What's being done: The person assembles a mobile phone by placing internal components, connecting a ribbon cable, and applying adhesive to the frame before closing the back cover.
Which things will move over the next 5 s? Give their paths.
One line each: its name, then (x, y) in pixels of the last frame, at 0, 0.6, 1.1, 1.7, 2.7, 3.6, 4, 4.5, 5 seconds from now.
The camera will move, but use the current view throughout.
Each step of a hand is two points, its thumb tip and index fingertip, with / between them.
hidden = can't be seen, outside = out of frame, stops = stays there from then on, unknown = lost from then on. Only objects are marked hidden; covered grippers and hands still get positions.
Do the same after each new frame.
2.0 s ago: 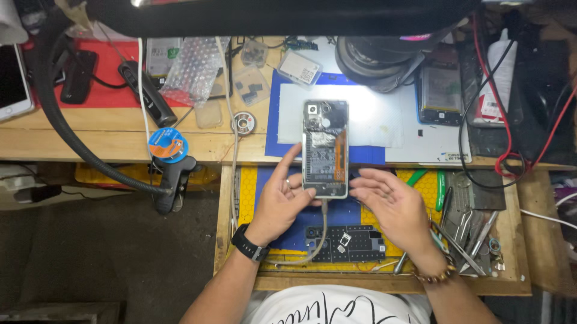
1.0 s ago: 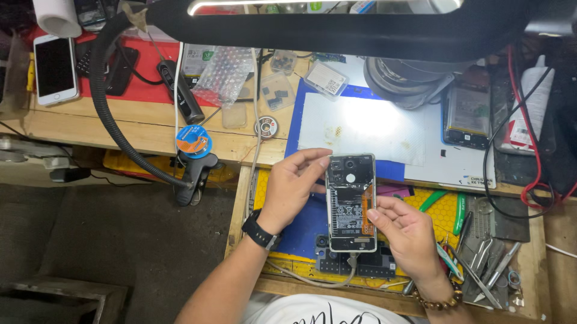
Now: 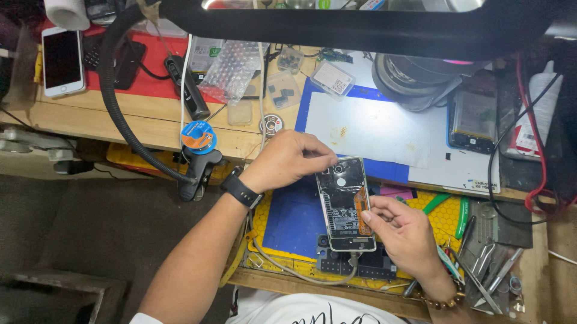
smartphone with exposed internals: (345, 205) (343, 204) (345, 204) (344, 207) (353, 193) (363, 193) (360, 188) (357, 186) (326, 183)
grey charging cable: (326, 283) (325, 283) (325, 282) (322, 282) (324, 291) (332, 295) (330, 293) (329, 288) (318, 285)
left hand: (331, 162)/(330, 159) (329, 162)/(328, 158) (328, 163)/(332, 159) (330, 170)/(333, 164) (340, 193)/(355, 159) (341, 174)/(349, 156) (332, 171)/(341, 153) (352, 204)/(336, 160) (316, 184)/(339, 171)
right hand: (366, 217)/(362, 202) (364, 214)/(358, 201) (365, 216)/(361, 203) (364, 223)/(361, 208) (371, 200)/(358, 189) (392, 207)/(345, 190) (392, 192)/(344, 184) (386, 198)/(343, 186) (360, 205)/(339, 178)

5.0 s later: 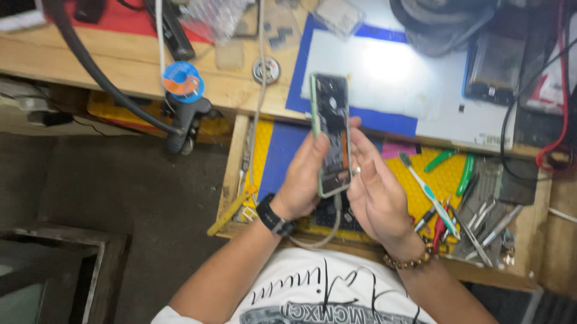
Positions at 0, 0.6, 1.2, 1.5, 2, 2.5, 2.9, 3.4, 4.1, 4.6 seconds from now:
smartphone with exposed internals: (332, 135) (294, 113) (287, 103) (306, 99) (318, 102) (321, 98) stops
phone back cover, green outside and black inside: (335, 214) (335, 214) (335, 214) (335, 214) (335, 214) (335, 214) (335, 214) (353, 205) (409, 197) (407, 187)
grey charging cable: (320, 243) (278, 245) (248, 231) (270, 237) (288, 232) (292, 230) (293, 229) (295, 226) (277, 213) (277, 213)
small square metal camera bracket: hidden (352, 207) (352, 212) (352, 213) (347, 209) (360, 191) (370, 175) stops
left hand: (320, 136)/(347, 121) (254, 89)/(320, 92) (266, 70)/(312, 88) (295, 72)/(330, 93) (308, 80)/(331, 98) (320, 87)/(302, 84) (316, 87)/(298, 89) (308, 102)/(291, 95) (353, 194)/(348, 171) (348, 180)/(357, 170)
right hand: (370, 159)/(346, 129) (365, 208)/(366, 196) (346, 220)/(355, 205) (344, 219)/(350, 208) (347, 212)/(352, 208) (359, 197)/(363, 196) (387, 178)/(383, 169) (376, 232)/(382, 191) (427, 231)/(459, 188) (423, 220)/(462, 180)

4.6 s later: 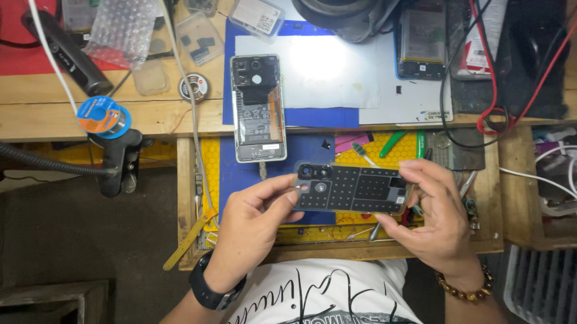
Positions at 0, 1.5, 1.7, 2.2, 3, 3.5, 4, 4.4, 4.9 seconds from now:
phone back cover, green outside and black inside: (352, 189) (289, 219) (288, 220) (292, 222) (303, 216) (297, 228) (300, 226) (306, 229) (308, 232)
left hand: (293, 193)/(302, 179) (302, 211)/(306, 195) (301, 212)/(308, 198) (304, 214)/(310, 200) (308, 219)/(306, 202) (308, 218)/(314, 209) (310, 220)/(316, 207) (317, 223)/(323, 204) (318, 222)/(323, 207)
right hand: (378, 216)/(405, 171) (319, 194)/(316, 190) (322, 192)/(315, 193) (328, 186)/(326, 187) (323, 200)/(328, 197) (349, 187)/(344, 191) (367, 182)/(361, 186) (336, 184)/(330, 185) (337, 181)/(332, 182)

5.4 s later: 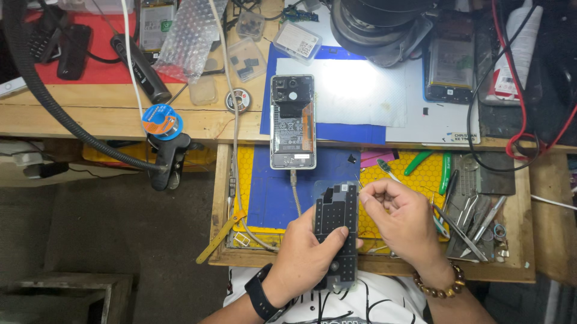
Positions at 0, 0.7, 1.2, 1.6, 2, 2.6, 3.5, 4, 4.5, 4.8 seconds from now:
phone back cover, green outside and black inside: (335, 234) (345, 235) (338, 234) (345, 235) (352, 227) (349, 228) (347, 226) (346, 226) (350, 227) (358, 232)
left hand: (345, 229)/(349, 214) (352, 232)/(353, 211) (343, 228)/(347, 211) (347, 219)/(347, 209) (337, 194)/(341, 188) (340, 188)/(338, 179) (335, 190)/(331, 185) (329, 200)/(337, 180) (335, 196)/(329, 193) (336, 204)/(329, 202)
right hand: (365, 197)/(363, 196) (371, 203)/(375, 203) (405, 194)/(400, 178) (369, 201)/(363, 195) (386, 190)/(375, 185) (377, 193)/(369, 191) (374, 194)/(369, 191) (374, 193)/(369, 191) (372, 198)/(371, 193) (376, 199)/(374, 193)

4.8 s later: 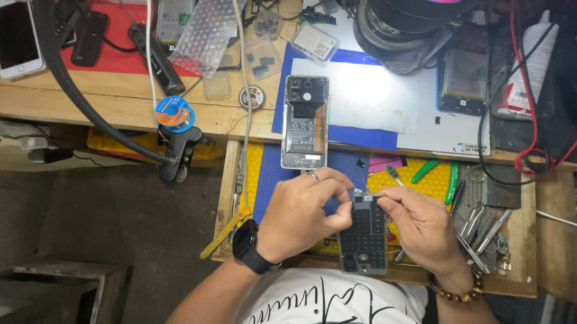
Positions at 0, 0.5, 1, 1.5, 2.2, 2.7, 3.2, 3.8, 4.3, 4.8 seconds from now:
phone back cover, green outside and black inside: (363, 233) (366, 233) (366, 230) (365, 234) (365, 231) (369, 228) (374, 232) (375, 236) (368, 237) (364, 236)
right hand: (382, 202)/(381, 196) (386, 199)/(383, 195) (386, 200)/(384, 196) (380, 197)/(381, 192) (381, 190)/(379, 188) (390, 182)/(386, 188) (393, 181)/(390, 187) (387, 199)/(385, 194) (384, 198)/(386, 193) (389, 186)/(393, 187)

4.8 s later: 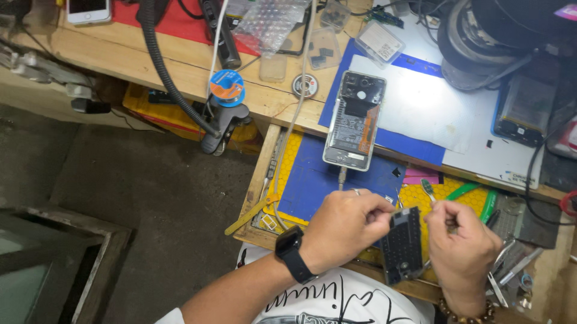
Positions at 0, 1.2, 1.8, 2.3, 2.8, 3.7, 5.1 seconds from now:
phone back cover, green outside and black inside: (401, 246) (411, 236) (432, 250) (387, 166) (367, 113) (357, 113) (356, 120)
left hand: (387, 215)/(388, 209) (384, 203)/(386, 196) (375, 190)/(379, 188) (319, 155)/(321, 151) (328, 147)/(329, 137) (338, 160)/(332, 131) (333, 147)/(338, 142)
right hand: (434, 201)/(436, 203) (428, 223)/(425, 208) (456, 264)/(454, 230) (414, 165)/(409, 153) (393, 111)/(390, 103) (379, 106)/(385, 95) (391, 169)/(392, 157)

